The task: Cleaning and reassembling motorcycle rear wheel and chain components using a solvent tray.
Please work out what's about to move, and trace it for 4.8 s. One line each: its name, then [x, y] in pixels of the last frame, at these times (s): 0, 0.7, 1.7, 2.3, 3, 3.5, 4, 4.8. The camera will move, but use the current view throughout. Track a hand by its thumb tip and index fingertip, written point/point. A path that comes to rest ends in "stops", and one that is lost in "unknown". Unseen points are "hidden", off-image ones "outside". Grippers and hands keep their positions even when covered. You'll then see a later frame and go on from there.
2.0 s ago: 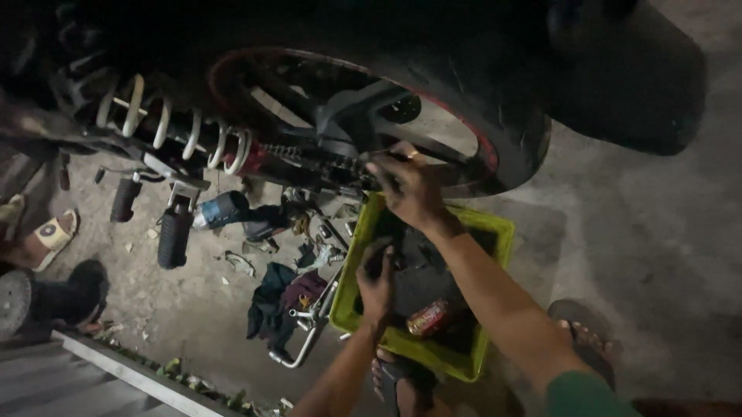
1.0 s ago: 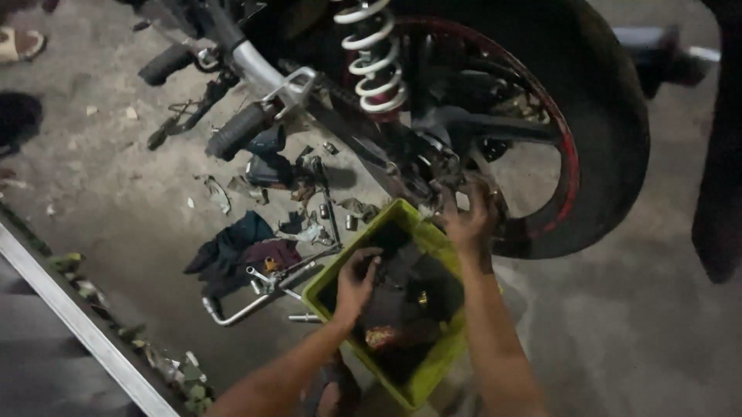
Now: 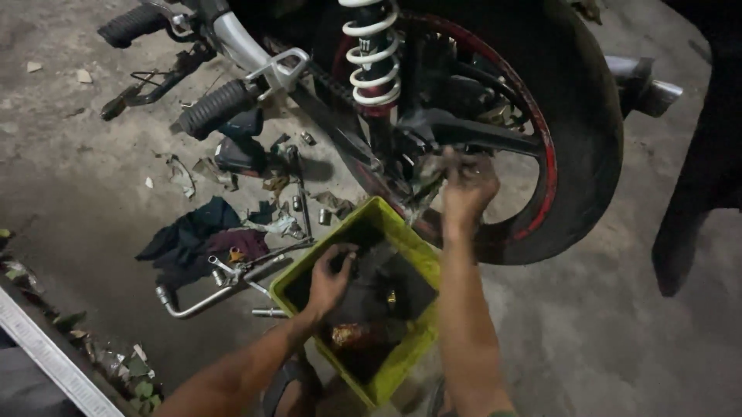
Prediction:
greasy gray rag scrap: [430, 182] [439, 186] [443, 220] [457, 229] [477, 181] [442, 178] [442, 175] [432, 163]
motorcycle rear wheel with red rim: [431, 127] [431, 127] [431, 127] [425, 136] [436, 132] [442, 138] stops
left hand: [350, 254]/[356, 250] [347, 252]/[351, 250] [338, 267]/[339, 256] [349, 271]/[351, 262] [357, 270]/[362, 264] [358, 271]/[362, 264] [345, 279]/[350, 270] [359, 269]/[363, 259]
right hand: [452, 159]/[455, 165] [448, 182]/[446, 186] [444, 217]/[453, 209] [460, 226]/[471, 216] [479, 189]/[475, 173] [441, 168]/[446, 165] [435, 173]/[446, 168] [429, 156]/[438, 147]

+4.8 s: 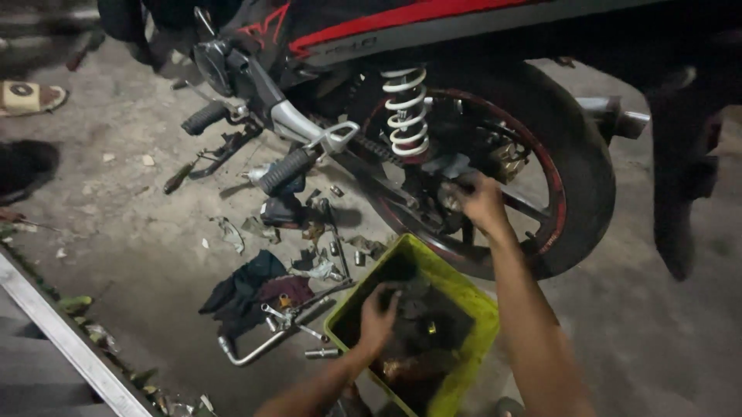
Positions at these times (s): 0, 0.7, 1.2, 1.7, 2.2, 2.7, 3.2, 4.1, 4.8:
greasy gray rag scrap: [451, 195] [435, 212] [458, 220] [439, 222] [442, 222] [462, 222] [453, 236] [448, 216] [449, 207]
left hand: [399, 294]/[400, 285] [423, 210]/[429, 189] [425, 206]/[430, 187] [433, 204]/[435, 187] [433, 205]/[439, 185] [429, 203]/[435, 185] [430, 207]/[430, 188] [422, 210]/[418, 183] [424, 207]/[423, 182]
right hand: [448, 189]/[455, 181] [451, 205]/[456, 201] [482, 215]/[475, 214] [461, 205]/[457, 208] [454, 206]/[455, 208] [477, 214]/[470, 215] [463, 218]/[459, 213] [452, 216]/[448, 206] [446, 210]/[449, 204]

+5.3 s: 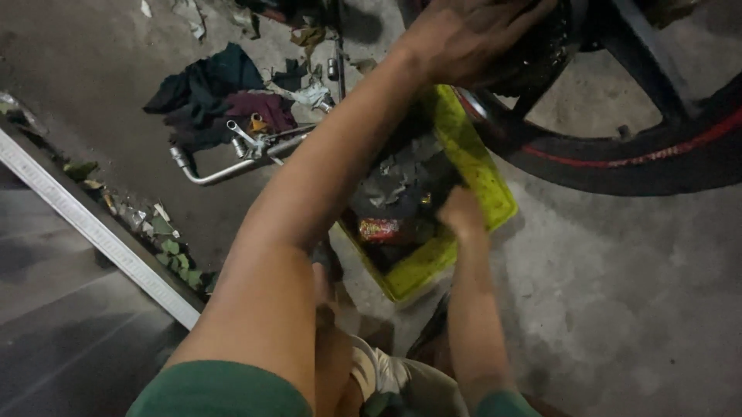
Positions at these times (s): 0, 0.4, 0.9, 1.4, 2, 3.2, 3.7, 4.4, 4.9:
small cleaning brush with brass band: [425, 200] [425, 200] [499, 170] [544, 125] [511, 124] [490, 149] [515, 152] [486, 160] [465, 163]
left hand: [508, 58]/outside [503, 73]/[549, 6] [501, 67]/[528, 0] [499, 31]/outside [494, 27]/outside [492, 41]/outside [502, 49]/outside [504, 55]/outside [508, 48]/outside
right hand: [451, 206]/[457, 195] [437, 218]/[441, 216] [481, 177]/[495, 176] [538, 142]/[553, 130] [505, 141]/[521, 133] [488, 161]/[499, 157] [504, 168]/[512, 154] [482, 164]/[491, 147] [458, 168]/[474, 156]

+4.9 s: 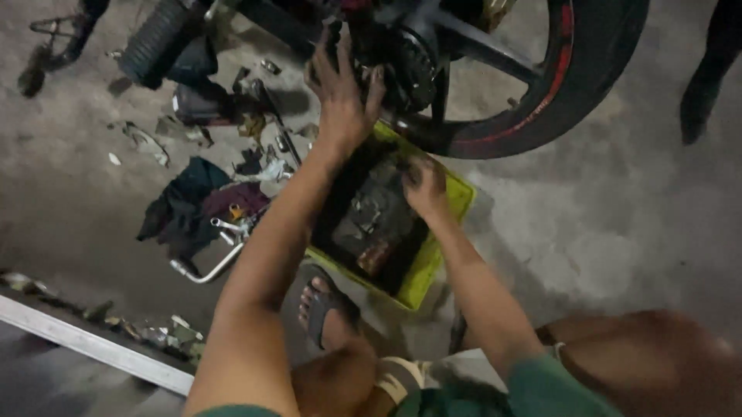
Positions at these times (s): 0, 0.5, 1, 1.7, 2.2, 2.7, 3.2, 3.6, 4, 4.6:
plastic bottle with red label and yellow cap: [376, 255] [393, 263] [481, 132] [443, 112] [449, 121] [469, 94] [466, 104] [449, 136] [452, 133] [447, 129]
small cleaning brush with brass band: [405, 171] [343, 221] stops
left hand: [381, 77]/[346, 38] [371, 101]/[337, 74] [386, 149]/[381, 136] [433, 159]/[413, 115] [429, 156]/[404, 121] [437, 156]/[410, 109] [428, 150]/[408, 99] [403, 179]/[395, 125] [411, 174]/[406, 153] [412, 172]/[408, 125]
right hand: [402, 178]/[409, 164] [399, 232]/[427, 214] [500, 142]/[479, 90] [490, 99]/[495, 99] [503, 123]/[498, 103] [529, 117]/[526, 75] [541, 116]/[528, 95] [488, 139]/[474, 117] [491, 141]/[486, 123] [499, 139]/[479, 114]

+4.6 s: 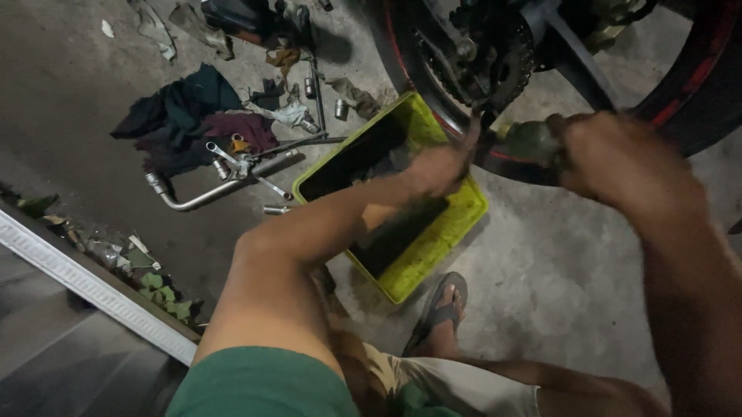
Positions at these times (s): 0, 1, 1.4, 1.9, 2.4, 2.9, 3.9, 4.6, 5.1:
plastic bottle with red label and yellow cap: [565, 147] [582, 175] [514, 175] [444, 195] [405, 244] stops
white rag scrap: [291, 114] [291, 114] [291, 114] [291, 114] [291, 114] [291, 114] [283, 124] [548, 136] [552, 97]
left hand: [455, 169]/[474, 120] [434, 116]/[440, 120] [413, 114]/[414, 107] [368, 173]/[371, 156] [367, 161]/[362, 165] [361, 166]/[360, 162] [276, 128]/[274, 122] [450, 135]/[438, 135] [383, 122]/[374, 119]
right hand: [585, 175]/[573, 142] [553, 194]/[560, 187] [481, 193]/[495, 177] [430, 212]/[436, 214] [393, 192]/[405, 177] [387, 168]/[386, 157] [387, 203]/[389, 194] [537, 118]/[534, 119] [514, 103]/[523, 88]

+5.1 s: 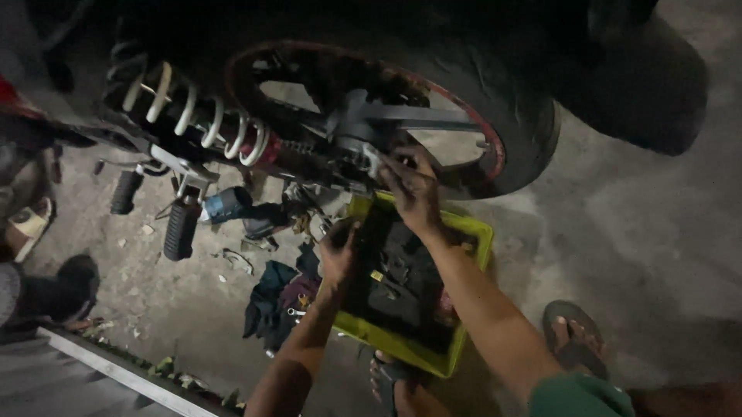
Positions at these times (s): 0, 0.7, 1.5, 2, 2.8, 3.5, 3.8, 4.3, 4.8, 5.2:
white rag scrap: [374, 162] [399, 176] [409, 186] [401, 178] [395, 181] [387, 211] [395, 188] [396, 198] [404, 187] [388, 196]
left hand: [355, 225]/[355, 223] [366, 232]/[366, 232] [377, 236]/[377, 233] [374, 244]/[375, 240] [378, 245]/[380, 239] [377, 259]/[375, 250] [375, 260]/[374, 248] [381, 263]/[377, 249] [379, 265]/[379, 254] [382, 268]/[384, 260]
right hand: [383, 167]/[378, 153] [397, 171]/[394, 162] [402, 186]/[405, 176] [408, 169]/[404, 159] [400, 181]/[404, 174] [394, 191]/[400, 176] [388, 182]/[391, 172] [398, 185]/[399, 175] [409, 170]/[408, 163] [414, 163]/[409, 153]

